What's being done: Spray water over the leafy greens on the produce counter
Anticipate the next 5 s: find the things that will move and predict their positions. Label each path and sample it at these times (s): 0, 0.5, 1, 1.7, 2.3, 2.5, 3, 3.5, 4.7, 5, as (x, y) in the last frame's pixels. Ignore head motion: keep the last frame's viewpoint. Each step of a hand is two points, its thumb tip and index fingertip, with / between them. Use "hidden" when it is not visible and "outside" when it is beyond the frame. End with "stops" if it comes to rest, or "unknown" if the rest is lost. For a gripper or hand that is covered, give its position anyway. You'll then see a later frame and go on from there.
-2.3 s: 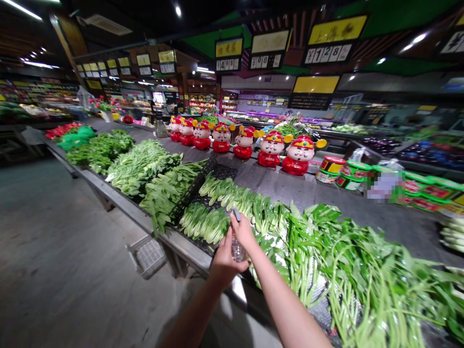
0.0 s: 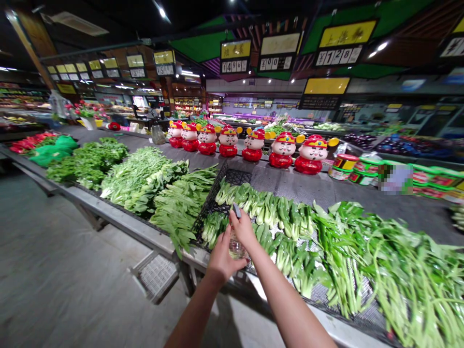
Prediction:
clear plastic spray bottle with gray nozzle: (236, 239) (237, 243) (238, 254) (235, 275) (243, 289) (247, 287) (259, 292) (264, 282) (321, 340) outside
left hand: (245, 259)/(231, 224) (247, 262)/(231, 227) (247, 275)/(230, 240) (245, 296)/(225, 257) (255, 312)/(231, 269) (259, 313)/(236, 269) (272, 318)/(247, 269) (273, 311)/(255, 264) outside/(299, 308) outside/(319, 321)
right hand: (231, 210)/(230, 216) (231, 213)/(230, 217) (230, 224)/(230, 230) (221, 241)/(222, 248) (228, 253)/(228, 262) (234, 253)/(233, 256) (245, 253)/(244, 261) (254, 249)/(253, 251) (292, 285)/(289, 292) (310, 297)/(305, 303)

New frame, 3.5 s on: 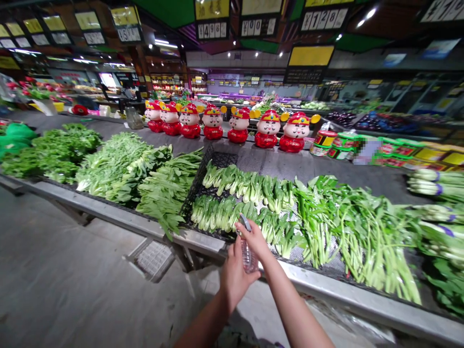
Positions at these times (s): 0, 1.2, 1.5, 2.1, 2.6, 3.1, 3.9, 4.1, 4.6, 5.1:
clear plastic spray bottle with gray nozzle: (248, 250) (293, 288) (309, 297) (318, 290) (319, 273) (317, 263) (336, 276) (338, 285) (348, 311) (358, 335)
left hand: (256, 272)/(240, 236) (310, 307)/(276, 267) (326, 320)/(292, 274) (337, 316)/(301, 265) (332, 296)/(305, 252) (328, 286)/(304, 242) (347, 302)/(321, 252) (355, 315)/(321, 262) outside/(332, 285) outside/(335, 304)
right hand: (238, 223)/(238, 225) (271, 250)/(269, 256) (286, 257)/(282, 262) (298, 251)/(290, 252) (301, 237)/(292, 232) (302, 227)/(295, 231) (318, 238)/(310, 238) (319, 248)/(310, 247) (324, 265)/(311, 265) (329, 285)/(316, 283)

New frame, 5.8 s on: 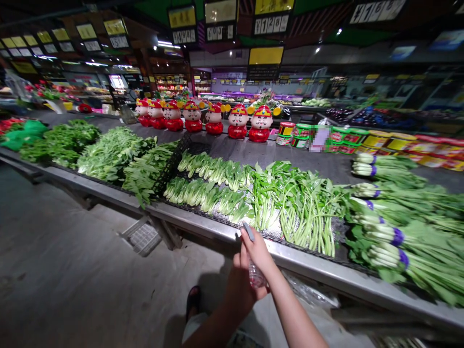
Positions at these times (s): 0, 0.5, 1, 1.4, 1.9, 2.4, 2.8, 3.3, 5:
clear plastic spray bottle with gray nozzle: (254, 263) (262, 266) (263, 268) (269, 270) (282, 275) (279, 253) (280, 242) (278, 236) (279, 222)
left hand: (263, 290)/(247, 244) (275, 294)/(255, 246) (275, 295)/(257, 249) (278, 296)/(262, 249) (293, 303)/(275, 249) (287, 284)/(271, 237) (290, 267)/(273, 223) (285, 257)/(269, 217) unknown
right hand: (242, 229)/(240, 231) (252, 232)/(249, 230) (252, 233)/(249, 237) (258, 233)/(255, 239) (272, 236)/(269, 241) (270, 227)/(269, 218) (274, 211)/(269, 214) (272, 206)/(267, 208) (275, 194)/(272, 198)

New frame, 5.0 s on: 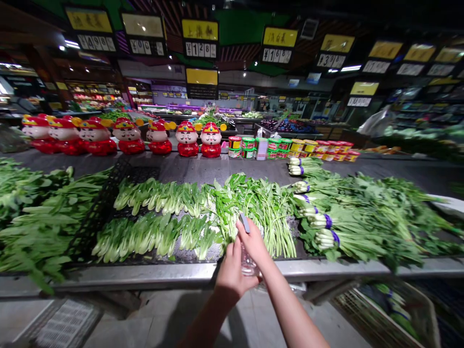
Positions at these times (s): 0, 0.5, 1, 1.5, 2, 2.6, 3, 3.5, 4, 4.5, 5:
clear plastic spray bottle with gray nozzle: (248, 253) (261, 255) (273, 255) (282, 255) (288, 263) (277, 272) (270, 279) (262, 288) (261, 288) (259, 292) (271, 287)
right hand: (238, 222)/(236, 226) (252, 223)/(248, 227) (262, 222)/(260, 230) (272, 220)/(268, 225) (278, 227)/(272, 229) (265, 235)/(261, 241) (256, 241)/(254, 250) (247, 249)/(246, 258) (246, 251)/(243, 257) (241, 256)/(240, 264) (257, 252)/(254, 249)

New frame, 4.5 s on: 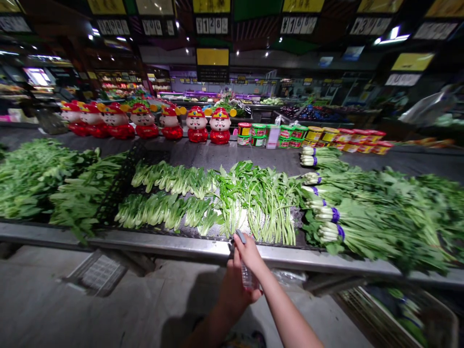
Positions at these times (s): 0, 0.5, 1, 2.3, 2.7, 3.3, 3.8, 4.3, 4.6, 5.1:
clear plastic spray bottle with gray nozzle: (247, 267) (259, 264) (280, 266) (302, 235) (305, 231) (314, 231) (319, 238) (326, 244) (330, 248) (334, 249)
left hand: (256, 293)/(236, 248) (266, 292)/(252, 244) (287, 300)/(274, 246) (311, 259)/(295, 218) (317, 254)/(296, 213) (324, 253)/(305, 224) (333, 261)/(314, 234) (343, 271)/(323, 240) (347, 274)/(328, 242) (354, 277)/(333, 245)
right hand: (235, 234)/(234, 241) (250, 232)/(248, 231) (276, 234)/(273, 232) (295, 206)/(289, 205) (298, 202)/(292, 202) (309, 205)/(303, 199) (312, 209)/(306, 204) (318, 214)/(313, 215) (323, 215)/(317, 218) (326, 216)/(321, 220)

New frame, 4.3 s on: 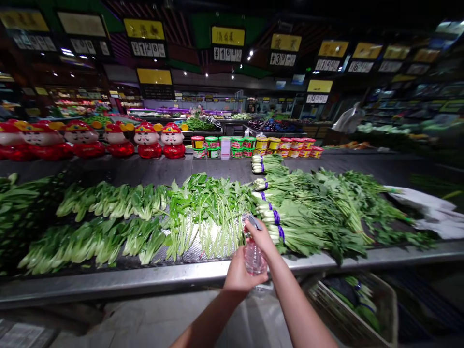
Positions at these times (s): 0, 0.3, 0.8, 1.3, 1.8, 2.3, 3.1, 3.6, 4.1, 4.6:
clear plastic spray bottle with gray nozzle: (253, 251) (255, 255) (259, 255) (256, 271) (252, 284) (250, 297) (241, 301) (232, 298) (216, 294) (204, 284)
left hand: (266, 278)/(253, 247) (269, 280)/(256, 249) (273, 283)/(260, 251) (269, 300)/(258, 269) (264, 316)/(252, 277) (266, 334)/(253, 298) (256, 334)/(247, 302) (242, 329)/(235, 296) (226, 321)/(222, 295) (213, 308)/(209, 285)
right hand: (245, 221)/(245, 223) (248, 222)/(247, 225) (252, 222)/(252, 226) (247, 236)/(248, 241) (245, 247)/(245, 251) (243, 256)/(245, 264) (232, 259)/(234, 267) (222, 258)/(224, 266) (209, 256)/(210, 264) (199, 248)/(201, 255)

